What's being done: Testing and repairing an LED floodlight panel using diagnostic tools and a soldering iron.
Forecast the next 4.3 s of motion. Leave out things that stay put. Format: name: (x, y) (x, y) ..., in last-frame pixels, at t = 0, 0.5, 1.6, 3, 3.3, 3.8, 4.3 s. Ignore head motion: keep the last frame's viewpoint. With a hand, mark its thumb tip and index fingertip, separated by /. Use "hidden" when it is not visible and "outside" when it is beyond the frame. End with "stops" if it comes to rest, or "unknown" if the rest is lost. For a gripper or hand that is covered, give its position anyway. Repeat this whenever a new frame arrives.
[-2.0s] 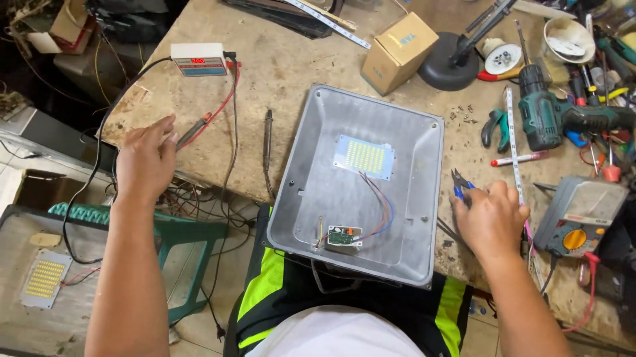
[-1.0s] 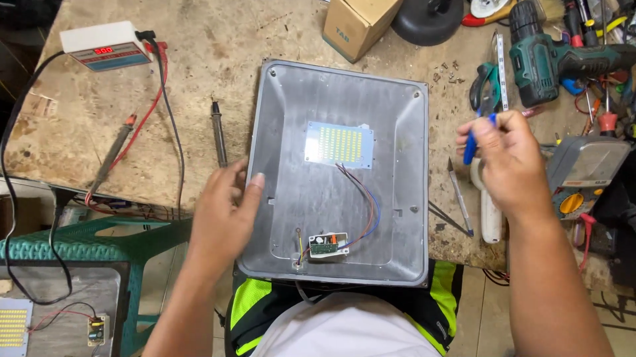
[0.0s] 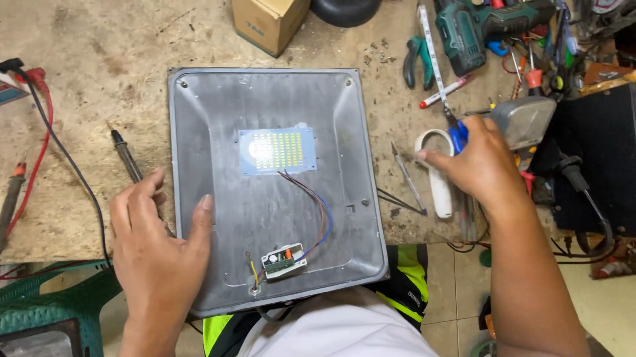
blue-handled flush cutters: (456, 131) (470, 134) (332, 149) (331, 152) (324, 149) stops
white magnifying glass: (437, 169) (450, 179) (278, 194) (269, 191) (265, 188) stops
grey LED floodlight housing: (276, 188) (280, 172) stops
left hand: (203, 201)/(159, 173) (267, 218)/(250, 194) (281, 221)/(257, 185) (277, 222)/(260, 187) stops
right hand: (419, 155)/(464, 119) (429, 159)/(472, 142) (328, 165)/(318, 132) (325, 169)/(349, 169) (320, 161)/(339, 167) (321, 156)/(341, 165) (324, 159)/(341, 164)

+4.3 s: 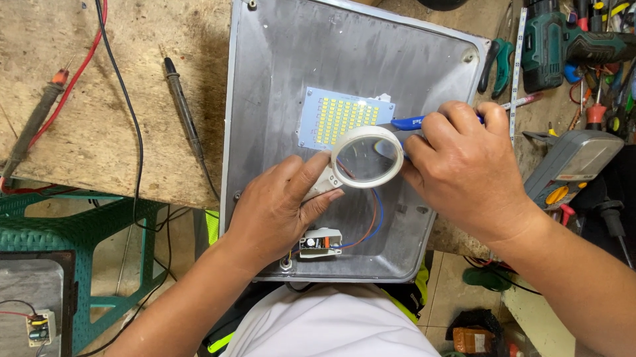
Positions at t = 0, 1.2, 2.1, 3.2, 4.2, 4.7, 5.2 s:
blue-handled flush cutters: (407, 128) (407, 126) (405, 127) (403, 126) (403, 125) (443, 149) (411, 154)
right hand: (405, 145)/(426, 153) (414, 140)/(431, 152) (408, 140)/(428, 152) (413, 145)/(422, 152) (413, 135)/(425, 154) (423, 162)/(467, 170) (388, 171)/(421, 181)

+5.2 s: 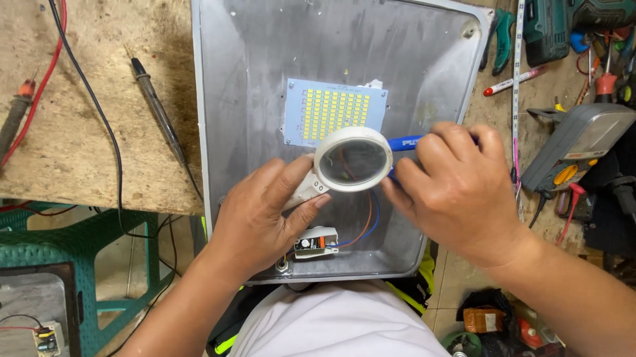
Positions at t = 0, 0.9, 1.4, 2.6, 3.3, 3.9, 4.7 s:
blue-handled flush cutters: (403, 147) (384, 130) (381, 130) (383, 126) (384, 126) (387, 128) (461, 135)
right hand: (380, 166)/(415, 175) (366, 145)/(400, 159) (390, 143)/(405, 164) (383, 134)/(403, 155) (385, 137)/(401, 156) (394, 134)/(400, 153) (438, 148)/(486, 162)

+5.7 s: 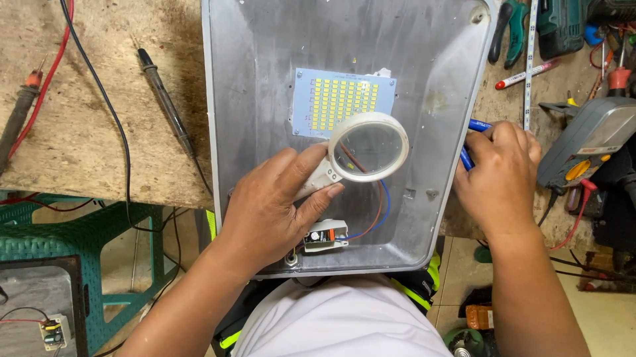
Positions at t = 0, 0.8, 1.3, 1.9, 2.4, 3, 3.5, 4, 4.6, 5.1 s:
blue-handled flush cutters: (473, 137) (466, 130) (461, 125) (461, 125) (461, 125) (461, 125) (461, 125) (485, 104) (541, 101) (541, 101)
white magnifying glass: (358, 154) (365, 162) (373, 164) (269, 97) (126, 63) (113, 68) (175, 55) (161, 66) outside outside
black soldering iron: hidden hidden outside outside outside outside (520, 146) (565, 90) (604, 116) outside
black tweezers: hidden hidden (461, 197) (461, 197) (461, 197) (461, 197) (448, 187) hidden hidden (525, 182)
left hand: (335, 191)/(331, 148) (339, 195)/(336, 156) (349, 197)/(345, 158) (266, 159)/(245, 118) (107, 107)/(113, 147) (153, 124)/(84, 90) (200, 111)/(149, 85) (193, 118)/(137, 93) (163, 18)/outside outside
right hand: (452, 154)/(467, 143) (453, 141)/(451, 116) (514, 173)/(521, 176) outside/(633, 207) outside outside (441, 191)/(472, 169) (489, 131)/(497, 121) (514, 150)/(531, 142) (544, 225)/(585, 234)

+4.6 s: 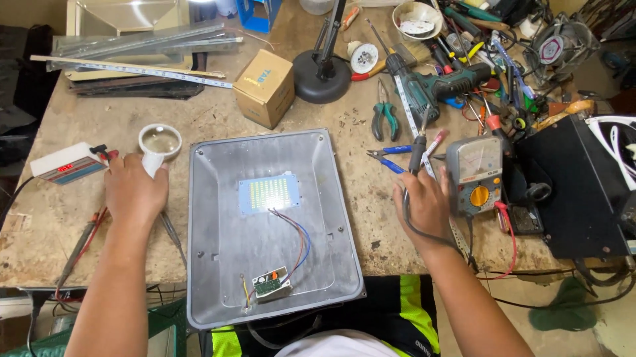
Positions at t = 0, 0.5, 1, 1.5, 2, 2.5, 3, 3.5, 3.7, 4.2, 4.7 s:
black soldering iron: (418, 151) (474, 201) (527, 215) (578, 227) (606, 251) (590, 251) (511, 248) (437, 244) (409, 243) (351, 220) (342, 201)
small TAB cardboard box: (264, 87) (264, 87) (266, 88) (308, 79) (392, 173) (396, 176) (390, 176) stops
thin solder wire: hidden hidden hidden hidden hidden hidden hidden hidden hidden outside (123, 274)
left hand: (162, 166)/(139, 161) (246, 106)/(206, 82) (268, 103)/(240, 82) (300, 106)/(280, 66) (371, 199)/(367, 151) (380, 203)/(375, 155) (233, 199)/(208, 183) (272, 301)/(253, 282) (267, 309)/(266, 297) outside (99, 228)/(86, 202)
right hand: (397, 187)/(401, 179) (430, 236)/(448, 232) (468, 246)/(493, 247) (504, 256)/(540, 259) (538, 270)/(572, 279) (572, 280)/(579, 268) unknown

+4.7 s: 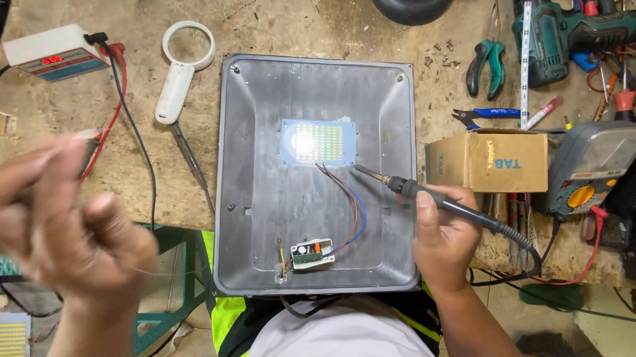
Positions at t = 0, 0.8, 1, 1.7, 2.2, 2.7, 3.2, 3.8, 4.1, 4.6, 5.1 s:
black soldering iron: (432, 198) (585, 276) outside outside outside outside outside outside outside outside outside
thin solder wire: (139, 270) (270, 160) (251, 152) (231, 150) (232, 153) (236, 155) stops
left hand: (101, 202)/(78, 154) (306, 145)/(299, 142) (282, 141)/(274, 135) (259, 141)/(249, 140) (261, 142)/(248, 140) (264, 146)/(253, 143) (270, 149)/(259, 145) (269, 152)/(258, 149) (273, 153)/(261, 150) (267, 148)/(256, 144) (267, 148)/(257, 145)
right hand: (423, 198)/(428, 193) (598, 286)/(592, 277) outside outside outside outside outside outside outside outside outside

